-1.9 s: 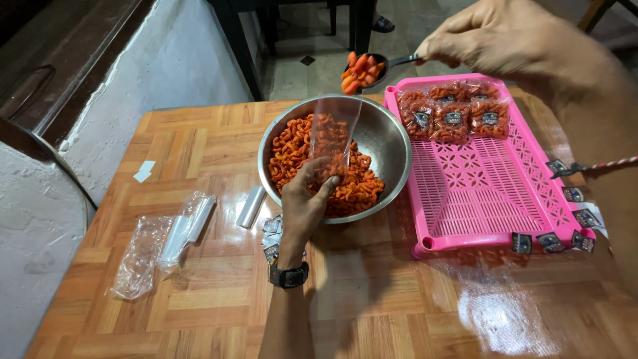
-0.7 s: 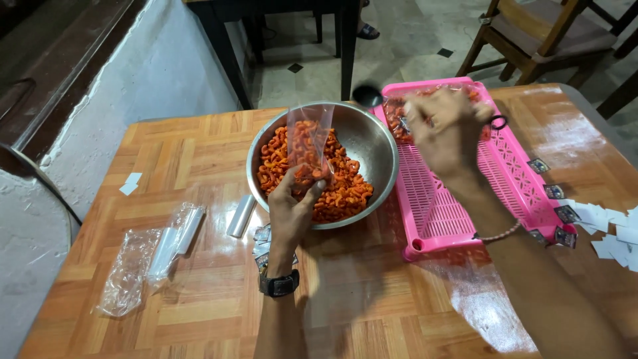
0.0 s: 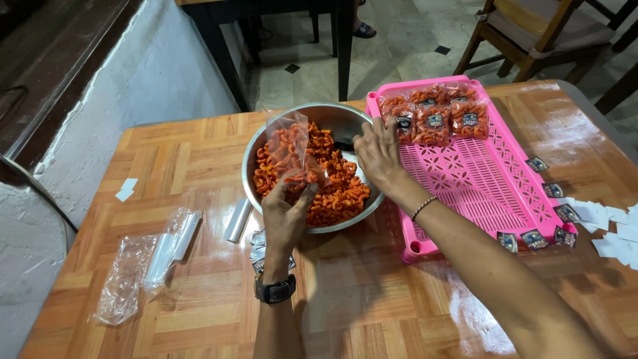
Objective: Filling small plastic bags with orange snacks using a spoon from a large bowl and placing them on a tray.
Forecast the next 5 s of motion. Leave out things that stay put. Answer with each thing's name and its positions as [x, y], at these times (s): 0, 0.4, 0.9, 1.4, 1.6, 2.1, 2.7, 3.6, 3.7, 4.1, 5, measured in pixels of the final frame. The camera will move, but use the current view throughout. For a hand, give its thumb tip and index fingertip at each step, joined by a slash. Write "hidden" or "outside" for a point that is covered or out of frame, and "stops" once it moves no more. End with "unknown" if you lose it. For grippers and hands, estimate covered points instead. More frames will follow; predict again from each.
black measuring spoon: [348, 147] [349, 161] [354, 173] [352, 174] [351, 176] [350, 174] [346, 174] [372, 95] [369, 88] [349, 105] [321, 126]
clear plastic bag of orange snacks: [292, 153] [292, 153] [293, 152] [294, 152] [293, 152] [294, 151] [293, 152] [317, 149] [318, 148] [322, 151] [314, 151]
right hand: [355, 152]/[362, 153] [353, 162]/[363, 161] [358, 172]/[366, 171] [356, 165]/[369, 172] [358, 166]/[370, 175] [358, 164]/[368, 176] [353, 171]/[356, 179] [405, 89]/[403, 96] [401, 79]/[398, 83] [377, 94]/[372, 97] [349, 121]/[346, 114]

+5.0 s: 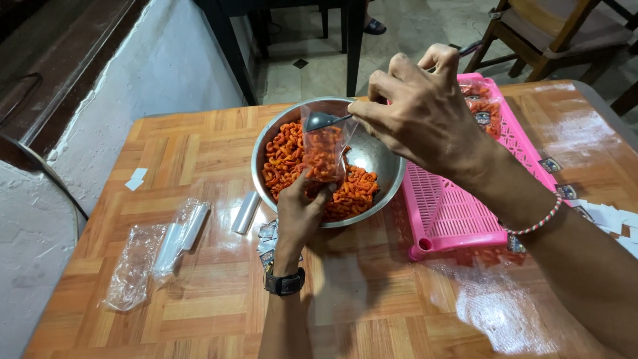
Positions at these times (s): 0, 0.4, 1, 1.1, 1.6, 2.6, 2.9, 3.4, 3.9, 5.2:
black measuring spoon: [333, 121] [349, 92] [358, 115] [355, 115] [404, 105] [390, 131] [379, 129] [401, 110] [354, 130] [373, 117]
clear plastic bag of orange snacks: [324, 147] [313, 146] [320, 134] [327, 131] [345, 132] [364, 147] [359, 155] [360, 150] [317, 134] [339, 129]
left hand: [334, 187]/[327, 166] [331, 183]/[328, 166] [336, 164]/[333, 144] [343, 161]/[338, 134] [354, 161]/[349, 116] [366, 174]/[367, 151] [378, 187]/[364, 153] [375, 174]/[375, 155] [345, 146]/[342, 131] [347, 139]/[345, 117]
right hand: [361, 116]/[359, 109] [380, 104]/[379, 96] [359, 134]/[357, 127] [354, 133]/[354, 119] [391, 115]/[390, 119] [395, 143]/[392, 124] [383, 139]/[382, 125] [384, 119]/[399, 127] [347, 155]/[353, 133] [344, 136]/[348, 125]

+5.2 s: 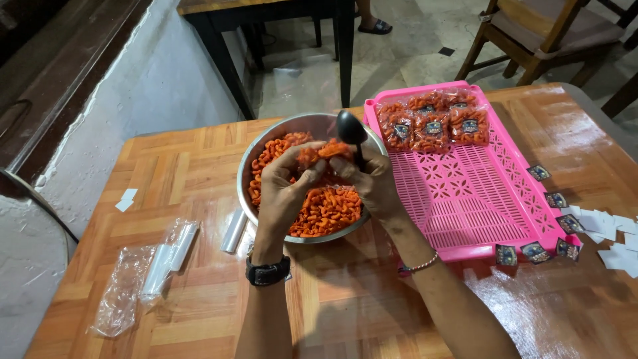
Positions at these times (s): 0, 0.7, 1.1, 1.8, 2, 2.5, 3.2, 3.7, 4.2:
black measuring spoon: [354, 136] [390, 123] [391, 133] [416, 126] [417, 124] [421, 124] [451, 116] [329, 153] [378, 118]
clear plastic bag of orange snacks: [319, 150] [331, 157] [341, 157] [345, 165] [344, 168] [345, 167] [339, 158] [338, 166] [329, 151]
left hand: [327, 160]/[324, 137] [339, 175]/[333, 146] [348, 180]/[348, 154] [340, 173]/[341, 158] [349, 182]/[348, 160] [357, 195]/[356, 166] [344, 176]/[343, 160] [345, 177]/[338, 168] [337, 172]/[333, 156]
right hand: [325, 156]/[330, 144] [364, 144]/[353, 134] [348, 140]/[348, 140] [368, 133]/[368, 138] [368, 132]/[368, 137] [369, 131]/[369, 136] [400, 126]/[397, 116] [356, 146]/[351, 123] [378, 131]/[381, 99]

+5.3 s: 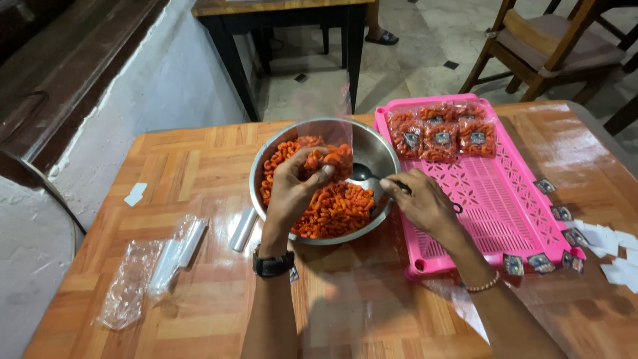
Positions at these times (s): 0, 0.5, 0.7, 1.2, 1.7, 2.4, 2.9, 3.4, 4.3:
black measuring spoon: [368, 176] [364, 184] [365, 189] [368, 182] [370, 173] [370, 177] [353, 181] [353, 187] [354, 187]
left hand: [333, 165]/[332, 147] [331, 164]/[329, 146] [327, 161]/[324, 144] [326, 163]/[322, 146] [320, 160]/[314, 145] [319, 162]/[315, 149] stops
right hand: [387, 187]/[387, 183] [383, 189]/[387, 185] [384, 192]/[387, 184] [382, 186]/[386, 187] [378, 170]/[387, 172] [374, 178]/[383, 177] [362, 185]/[370, 179] [359, 185]/[368, 180] [360, 181]/[367, 191]

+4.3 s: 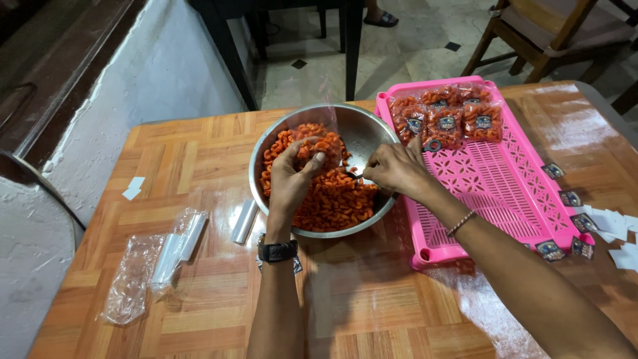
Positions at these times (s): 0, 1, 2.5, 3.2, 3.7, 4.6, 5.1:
black measuring spoon: [357, 177] [356, 178] [352, 175] [354, 172] [355, 172] [383, 148] [379, 151]
right hand: [364, 171]/[370, 180] [364, 171]/[373, 181] [366, 172]/[366, 178] [368, 169]/[366, 174] [368, 168]/[365, 173] [401, 143]/[399, 142] [398, 147]/[395, 147]

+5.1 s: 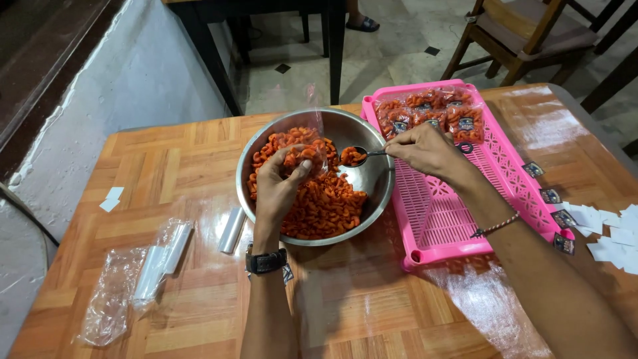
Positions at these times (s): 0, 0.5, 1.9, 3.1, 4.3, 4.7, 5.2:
black measuring spoon: [366, 154] [387, 129] [329, 110] hidden [287, 184] stops
clear plastic bag of orange snacks: [304, 148] [315, 149] [318, 146] [305, 146] [351, 150] [356, 149] [358, 148]
left hand: [310, 160]/[306, 144] [318, 169]/[314, 149] [320, 173]/[319, 156] [315, 161]/[309, 145] [351, 173]/[348, 134] [361, 174]/[355, 136] [368, 176]/[365, 153]
right hand: [384, 150]/[382, 149] [415, 128]/[411, 131] [359, 92]/[366, 108] [322, 182]/[334, 188] [342, 182]/[345, 176] [358, 161]/[354, 151] [366, 155]/[363, 136]

